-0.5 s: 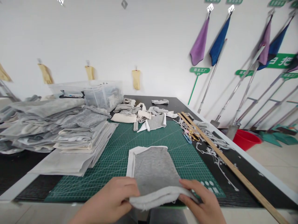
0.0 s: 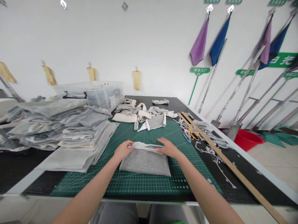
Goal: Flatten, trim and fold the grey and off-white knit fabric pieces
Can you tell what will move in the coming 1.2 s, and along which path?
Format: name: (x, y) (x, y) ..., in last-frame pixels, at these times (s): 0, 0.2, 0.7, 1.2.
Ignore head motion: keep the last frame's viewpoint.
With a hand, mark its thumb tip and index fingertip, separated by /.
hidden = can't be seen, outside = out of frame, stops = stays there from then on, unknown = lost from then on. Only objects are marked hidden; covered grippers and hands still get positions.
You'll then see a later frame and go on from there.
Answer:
grey knit piece with off-white edges: (145, 161) (144, 160) (141, 148) (142, 147)
left hand: (132, 148)/(133, 143) (132, 148)/(133, 144) (149, 170)/(151, 153) (131, 153)/(139, 152)
right hand: (157, 150)/(158, 139) (155, 155)/(154, 147) (151, 149)/(154, 153) (147, 152)/(146, 159)

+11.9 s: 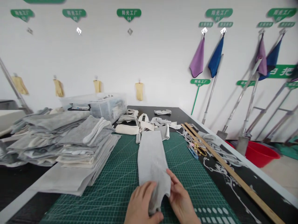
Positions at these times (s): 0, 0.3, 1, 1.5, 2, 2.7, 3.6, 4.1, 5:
long light grey knit piece: (152, 165) (153, 166) (154, 165) (154, 162) (154, 139) (155, 111) (152, 176) (153, 174) (152, 177)
left hand: (158, 212)/(155, 184) (141, 196)/(147, 193) (138, 182)/(138, 181) (138, 183)/(138, 185) (119, 120)/(120, 117) (108, 99)/(115, 96) (146, 149)/(146, 149) (144, 143)/(144, 140) (136, 142)/(136, 139)
right hand: (171, 185)/(168, 172) (166, 193)/(168, 187) (170, 175)/(171, 183) (171, 159)/(173, 169) (190, 128)/(198, 138) (198, 111)/(193, 109) (155, 150)/(156, 149) (160, 146)/(157, 142) (168, 144)/(167, 139)

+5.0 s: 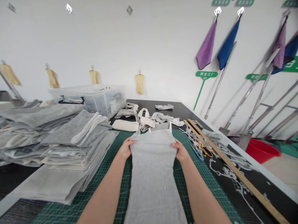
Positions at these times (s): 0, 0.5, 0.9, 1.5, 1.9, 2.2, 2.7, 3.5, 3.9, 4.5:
long light grey knit piece: (153, 182) (153, 186) (154, 187) (154, 190) (152, 186) (151, 191) stops
left hand: (135, 142)/(135, 138) (133, 142)/(130, 141) (130, 143)/(128, 140) (131, 148)/(130, 148) (132, 143)/(129, 142) (128, 142)/(128, 140) (128, 143)/(128, 141) (128, 142)/(129, 141) (128, 143)/(129, 142) (129, 205)/(119, 218)
right hand: (172, 145)/(170, 139) (175, 144)/(178, 144) (177, 145)/(181, 145) (176, 148)/(178, 149) (173, 145)/(175, 146) (169, 151)/(168, 148) (163, 193)/(159, 186) (199, 176)/(199, 175) (229, 183)/(233, 174) outside/(181, 223)

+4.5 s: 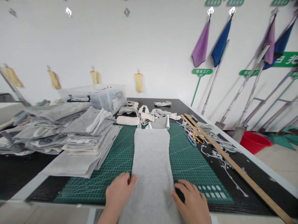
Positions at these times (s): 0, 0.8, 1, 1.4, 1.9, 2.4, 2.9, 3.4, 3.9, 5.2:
long light grey knit piece: (152, 175) (152, 176) (152, 177) (153, 178) (151, 177) (152, 178) (150, 174) (150, 174) (150, 174) (150, 165)
left hand: (135, 174)/(128, 184) (132, 177)/(141, 179) (133, 181)/(140, 182) (130, 179)/(136, 179) (131, 181)/(128, 184) (123, 189)/(125, 180) (118, 186)/(114, 189) (132, 153)/(129, 155) (138, 133)/(139, 130) (139, 134)/(137, 135)
right hand: (174, 192)/(175, 186) (177, 190)/(172, 183) (178, 190)/(172, 181) (179, 186)/(170, 183) (179, 191)/(176, 178) (186, 198)/(186, 177) (186, 196)/(187, 193) (171, 153)/(171, 155) (160, 144)/(161, 139) (161, 144)/(161, 137)

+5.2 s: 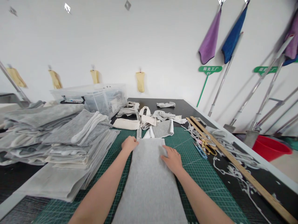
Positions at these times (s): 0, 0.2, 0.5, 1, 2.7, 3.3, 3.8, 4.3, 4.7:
long light grey knit piece: (150, 183) (151, 183) (153, 186) (154, 189) stops
blue and pink handled scissors: (200, 151) (200, 151) (200, 151) (200, 151) (204, 142) (133, 127) (129, 134) (126, 140) (126, 140)
left hand: (138, 141)/(135, 142) (138, 144)/(137, 143) (137, 145)/(137, 139) (138, 143)/(137, 140) (132, 139)/(132, 134) (137, 132)/(140, 132) unknown
right hand: (164, 156)/(163, 146) (166, 156)/(165, 143) (169, 160)/(171, 146) (179, 152)/(179, 149) (202, 146)/(203, 143) (136, 133)/(136, 133) (139, 139)/(138, 136) (142, 142)/(142, 140) (141, 142)/(141, 143)

